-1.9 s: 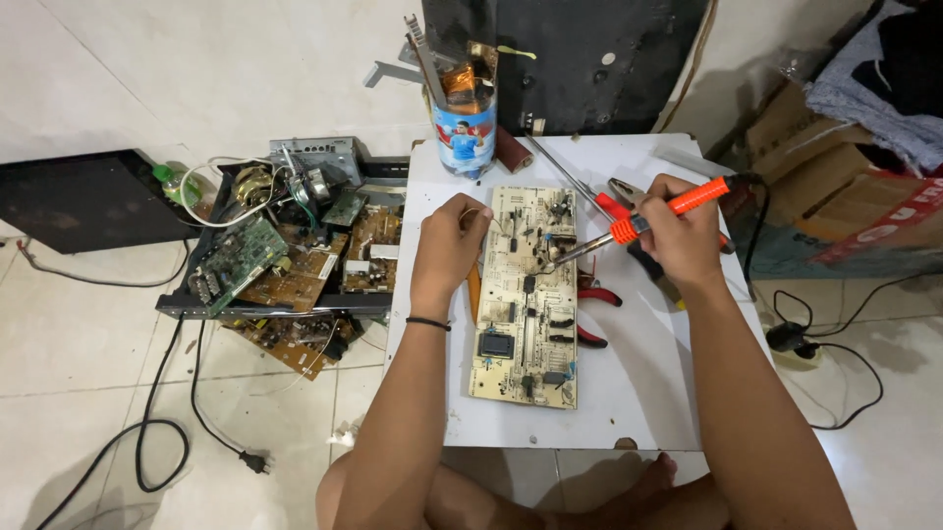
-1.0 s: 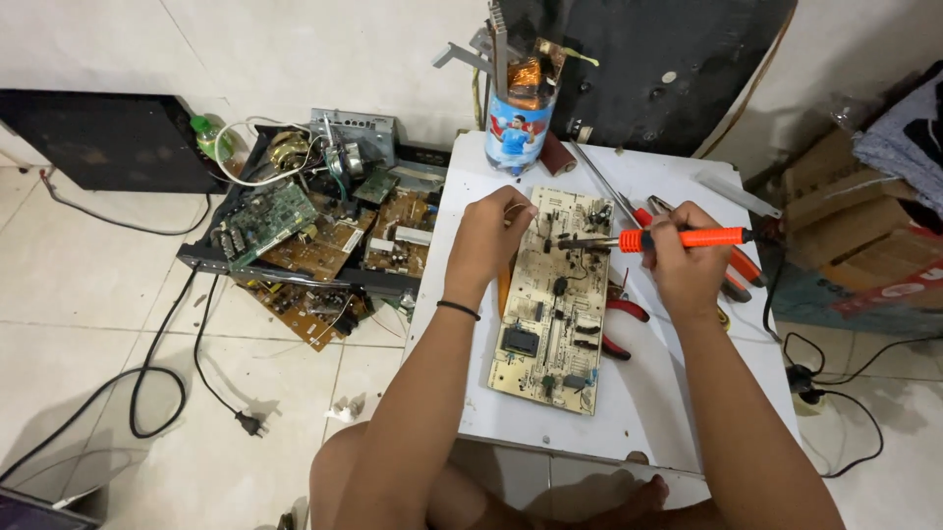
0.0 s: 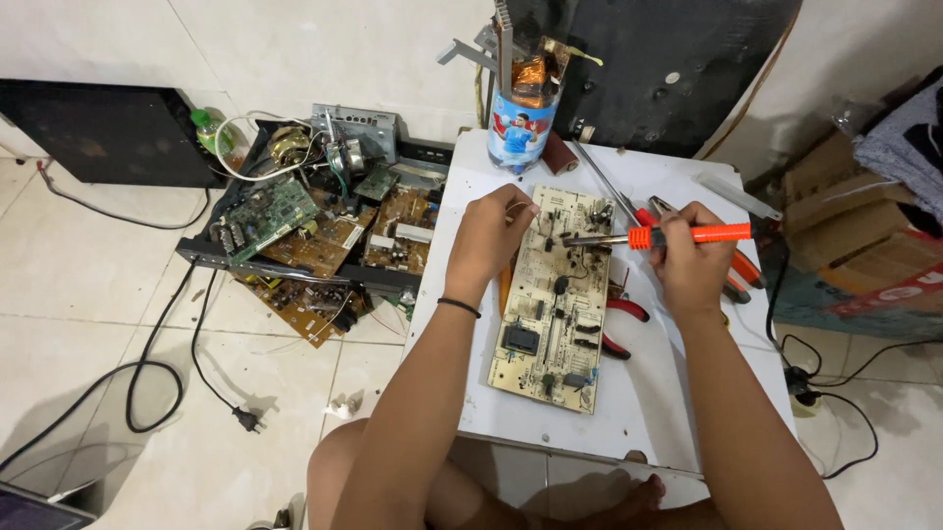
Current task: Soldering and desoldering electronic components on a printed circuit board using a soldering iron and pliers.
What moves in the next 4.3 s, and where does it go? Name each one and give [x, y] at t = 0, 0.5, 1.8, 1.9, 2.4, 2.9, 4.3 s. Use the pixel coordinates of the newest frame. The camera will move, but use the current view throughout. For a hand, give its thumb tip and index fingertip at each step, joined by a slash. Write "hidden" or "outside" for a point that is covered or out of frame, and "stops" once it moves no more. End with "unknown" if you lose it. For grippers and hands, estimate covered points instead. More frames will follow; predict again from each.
right hand: [667, 221]/[667, 239] [666, 219]/[667, 238] [669, 215]/[664, 235] [662, 214]/[657, 232] [660, 210]/[649, 229] [661, 211]/[654, 233] [675, 207]/[667, 226]

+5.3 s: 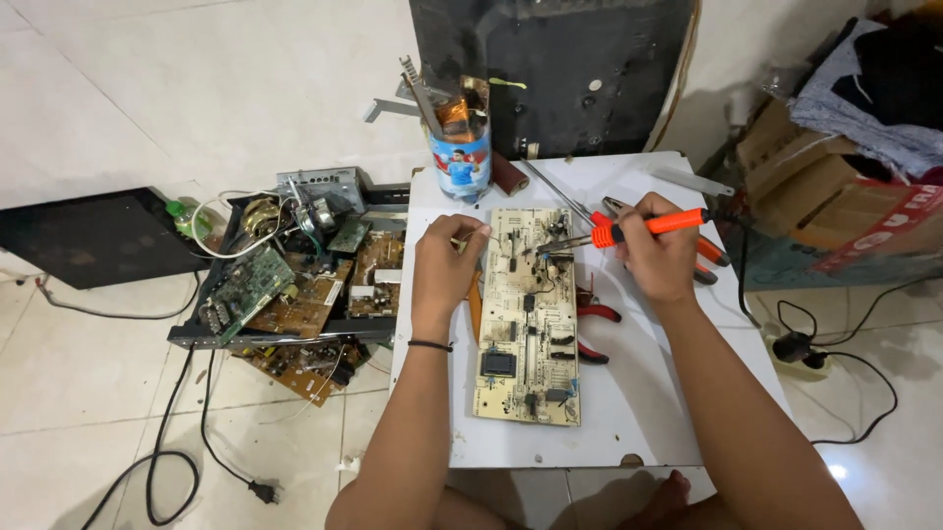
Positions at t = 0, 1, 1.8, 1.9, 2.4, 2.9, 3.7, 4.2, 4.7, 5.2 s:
right hand: [623, 214]/[621, 232] [623, 213]/[618, 233] [628, 213]/[627, 231] [628, 214]/[625, 232] [628, 214]/[624, 232] [631, 215]/[629, 231] [642, 211]/[643, 228] [640, 214]/[641, 231] [639, 213]/[640, 232] [633, 211]/[632, 227]

